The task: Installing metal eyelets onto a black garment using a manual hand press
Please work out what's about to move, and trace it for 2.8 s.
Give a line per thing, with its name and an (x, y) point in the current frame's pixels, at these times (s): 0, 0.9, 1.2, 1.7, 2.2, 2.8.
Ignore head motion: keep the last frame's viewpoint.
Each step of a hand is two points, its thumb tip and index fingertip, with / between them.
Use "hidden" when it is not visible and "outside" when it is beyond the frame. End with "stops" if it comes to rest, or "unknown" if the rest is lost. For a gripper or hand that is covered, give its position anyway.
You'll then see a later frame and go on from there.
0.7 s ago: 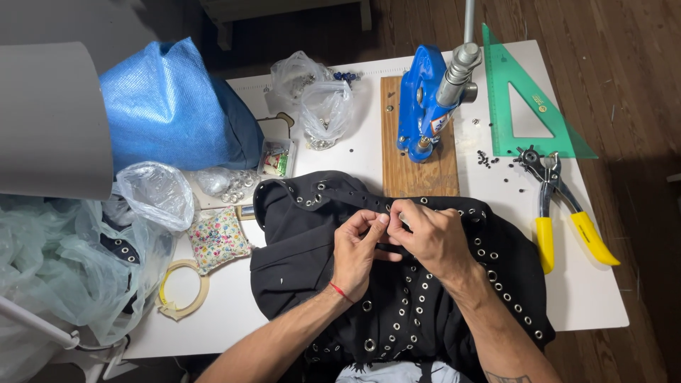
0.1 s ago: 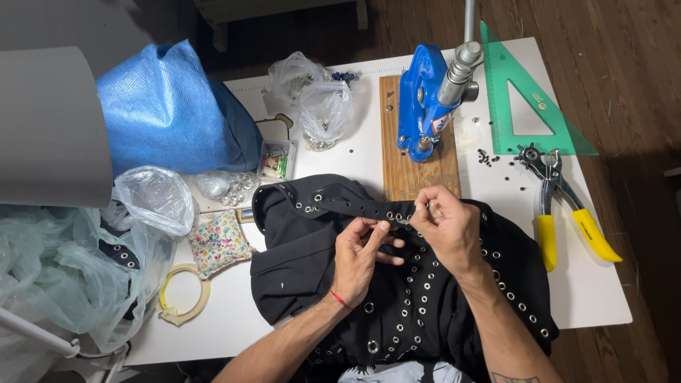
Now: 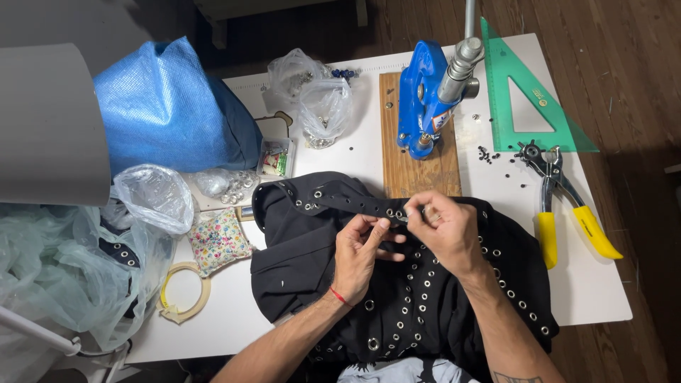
left hand: (386, 220)/(392, 223) (377, 219)/(383, 223) (376, 221)/(380, 224) (395, 232)/(385, 223) (393, 232)/(385, 223) (395, 237)/(382, 236)
right hand: (410, 210)/(411, 214) (417, 222)/(416, 224) (402, 232)/(399, 220) (405, 226)/(405, 226) (413, 221)/(411, 224) (405, 224)/(407, 236)

